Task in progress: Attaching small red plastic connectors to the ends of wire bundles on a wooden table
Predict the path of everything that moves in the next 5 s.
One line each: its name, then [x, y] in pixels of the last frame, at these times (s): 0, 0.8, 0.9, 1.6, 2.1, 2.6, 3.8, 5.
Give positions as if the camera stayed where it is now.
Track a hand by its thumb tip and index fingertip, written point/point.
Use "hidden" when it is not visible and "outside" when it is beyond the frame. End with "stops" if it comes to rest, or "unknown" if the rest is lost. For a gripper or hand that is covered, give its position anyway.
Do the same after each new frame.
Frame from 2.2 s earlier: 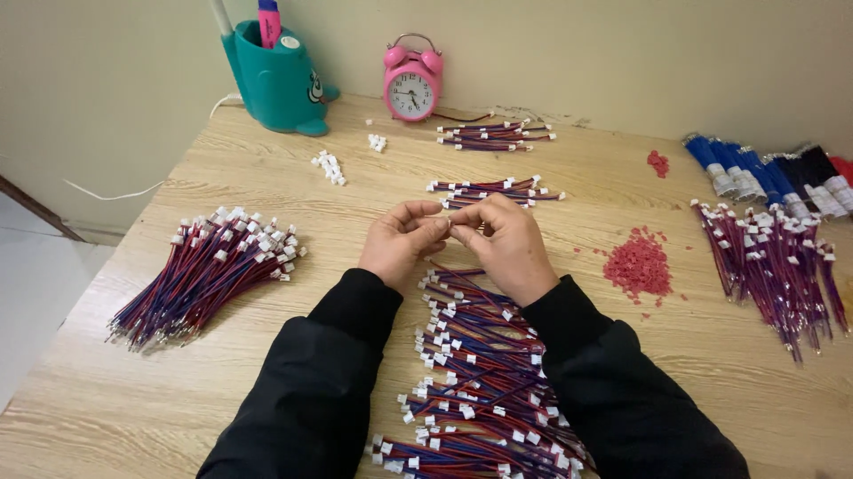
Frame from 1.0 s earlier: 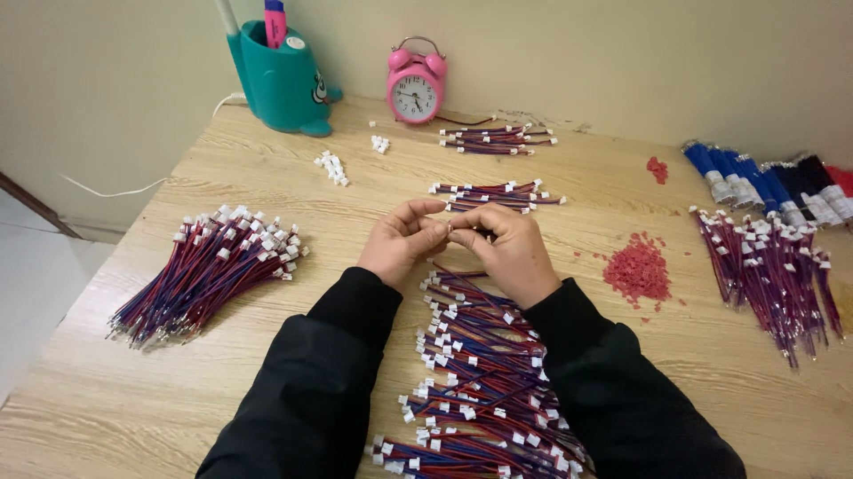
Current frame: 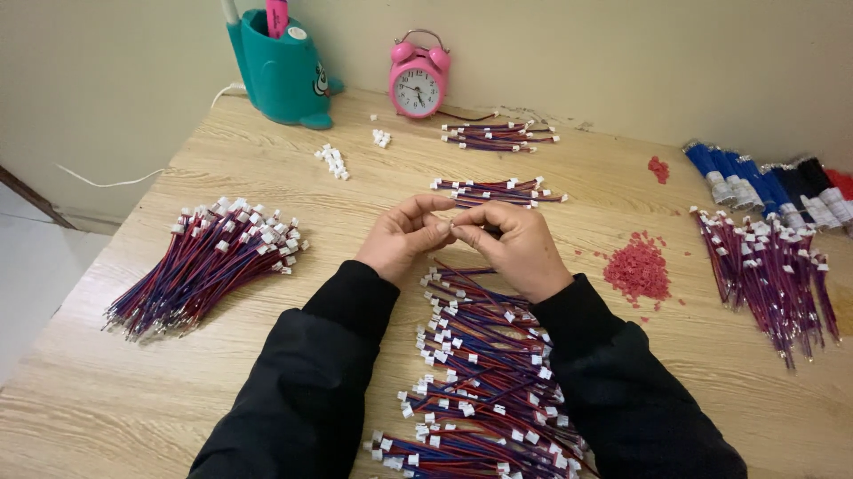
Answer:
right hand: [456, 229]/[454, 223] [464, 233]/[454, 217] [474, 245]/[472, 238] [507, 223]/[515, 218] [519, 229]/[521, 223] [580, 249]/[586, 244] [474, 235]/[471, 217] [460, 239]/[464, 233]

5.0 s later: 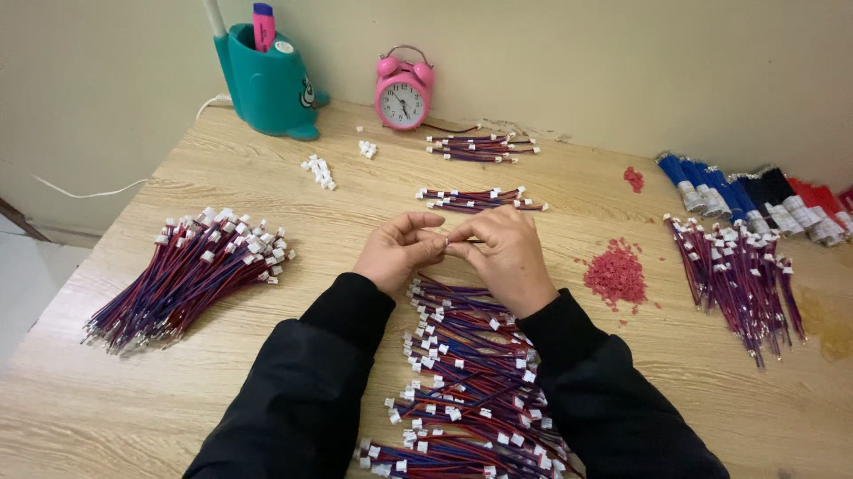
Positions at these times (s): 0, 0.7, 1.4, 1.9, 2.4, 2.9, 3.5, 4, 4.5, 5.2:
red and blue wire with white plugs: [464, 241] [463, 241] [466, 283] stops
red and blue wire with white plugs: hidden hidden [469, 211] [470, 209] [496, 236] [537, 271] [474, 248] [469, 246] [470, 235] [472, 231]
left hand: [445, 244]/[438, 221] [444, 240]/[441, 216] [442, 245]/[447, 236] [427, 227]/[421, 206] [432, 232]/[435, 227] [429, 233]/[433, 227] [449, 248]/[451, 238] [437, 237]/[439, 230] [433, 232]/[435, 226] [429, 232]/[432, 221]
right hand: [445, 247]/[449, 241] [454, 243]/[447, 232] [493, 213]/[490, 203] [487, 208]/[490, 207] [534, 219]/[528, 215] [546, 274]/[550, 256] [494, 253]/[496, 249] [597, 247]/[603, 246] [582, 240]/[587, 243] [574, 244]/[575, 238]

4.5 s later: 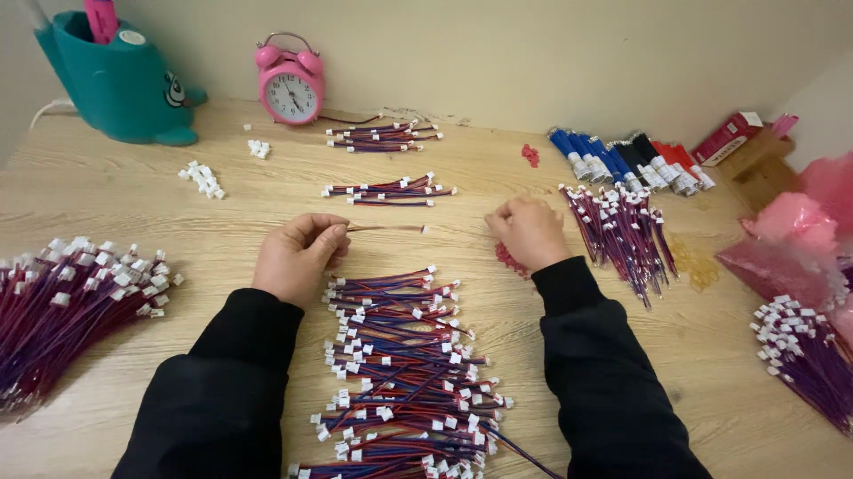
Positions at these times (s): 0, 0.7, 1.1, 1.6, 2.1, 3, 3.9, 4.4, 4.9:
red and blue wire with white plugs: [382, 228] [384, 224] [384, 229] [379, 229] [362, 228] [369, 231] stops
right hand: [491, 218]/[497, 220] [484, 222]/[484, 217] [467, 224]/[473, 226] [408, 211]/[398, 205] [378, 236]/[370, 221] [361, 238]/[351, 226] [358, 235]/[351, 230] stops

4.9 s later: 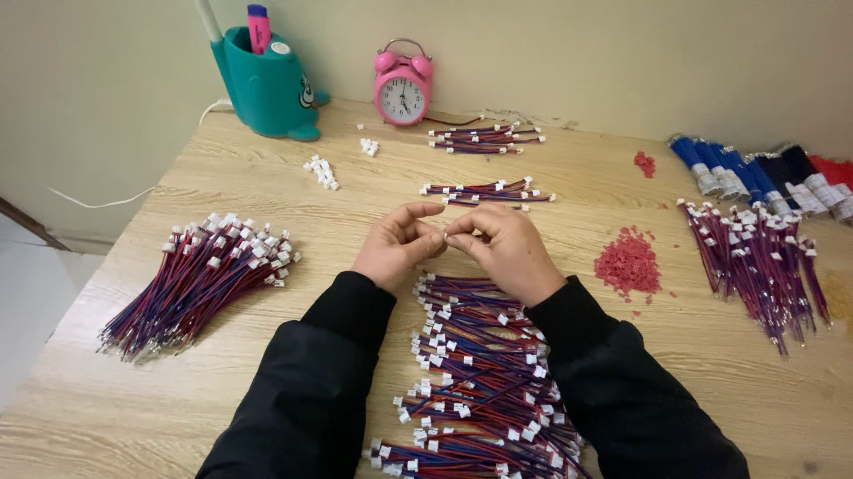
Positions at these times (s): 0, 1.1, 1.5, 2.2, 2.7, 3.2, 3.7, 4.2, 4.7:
red and blue wire with white plugs: [480, 205] [480, 205] [480, 205] [480, 205] [482, 205] [473, 239] [481, 240] [480, 246] [477, 234]
left hand: [444, 238]/[439, 208] [448, 242]/[450, 213] [445, 250]/[456, 246] [471, 269]/[475, 270] [459, 255]/[470, 244] [449, 234]/[447, 219] [442, 238]/[447, 229] [436, 226]/[446, 226] [444, 235]/[446, 226]
right hand: [449, 237]/[446, 230] [460, 243]/[456, 233] [598, 439]/[596, 407] [480, 397]/[493, 375] [498, 213]/[504, 203] [494, 239]/[503, 237] [568, 224]/[560, 219] [600, 257]/[587, 247] [598, 237]/[595, 235]

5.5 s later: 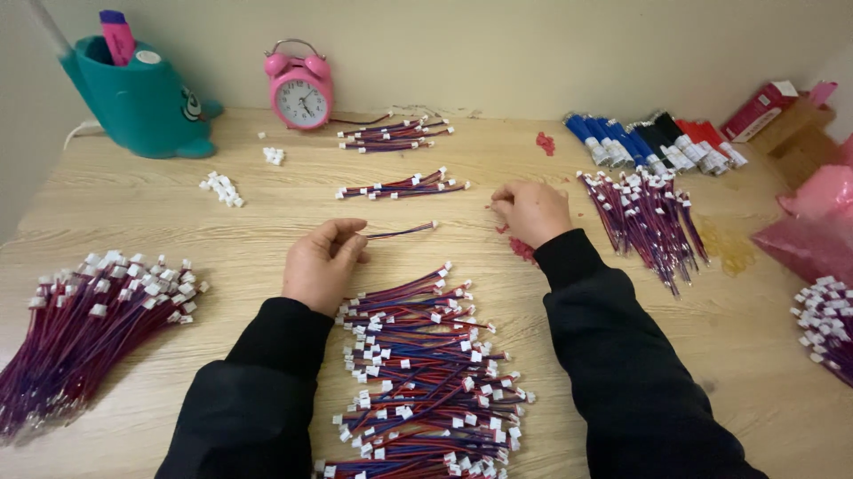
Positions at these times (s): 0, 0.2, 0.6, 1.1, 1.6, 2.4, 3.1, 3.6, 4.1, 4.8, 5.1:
red and blue wire with white plugs: [399, 233] [398, 232] [399, 233] [374, 224] [389, 226] [389, 235] [390, 237] [389, 237] [390, 236] [401, 261] [396, 273]
left hand: [362, 239]/[365, 225] [365, 239]/[366, 227] [362, 238]/[367, 228] [361, 229]/[359, 214] [359, 232]/[357, 210] [370, 237]/[361, 210] [367, 238]/[358, 209] [369, 241]/[360, 209] [371, 242]/[360, 208] [365, 246]/[366, 221] [362, 235]/[365, 226]
right hand: [497, 204]/[494, 199] [491, 204]/[490, 202] [474, 194]/[479, 197] [384, 232]/[377, 213] [377, 232]/[366, 221] [372, 243]/[367, 234] [367, 244]/[369, 238] [376, 242]/[370, 235] [381, 243]/[372, 238] [445, 192]/[440, 183] [460, 190]/[463, 182]

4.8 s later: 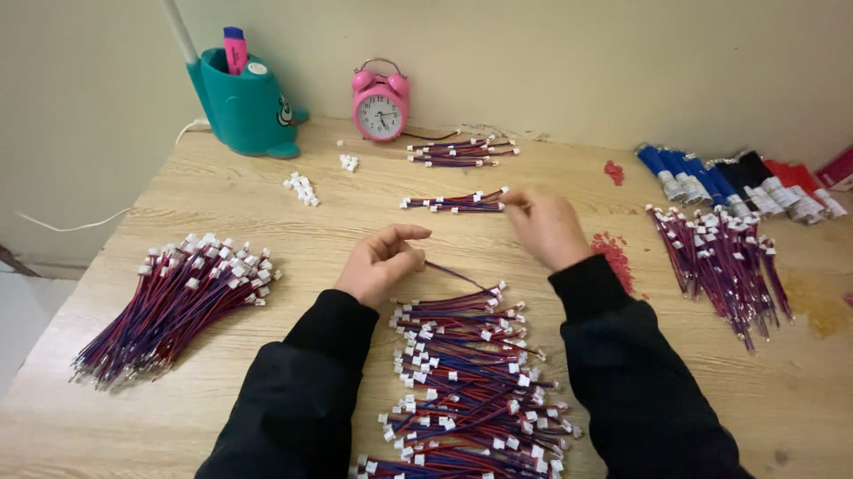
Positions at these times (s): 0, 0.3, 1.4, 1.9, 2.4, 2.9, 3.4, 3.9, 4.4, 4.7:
red and blue wire with white plugs: [469, 210] [482, 211] [460, 242] [460, 246] [458, 249] [454, 239] [438, 238] [438, 242] stops
left hand: [424, 256]/[428, 232] [423, 245]/[427, 237] [416, 238]/[417, 231] [418, 240]/[419, 234] [416, 240]/[420, 234] [413, 240]/[419, 231] [416, 240]/[417, 229] [416, 241]/[408, 223] stops
right hand: [507, 212]/[502, 203] [520, 212]/[523, 204] [574, 262]/[562, 251] [571, 253]/[562, 244] [547, 243]/[548, 242] [512, 222]/[514, 218] [430, 247]/[424, 229] [421, 246]/[417, 236] stops

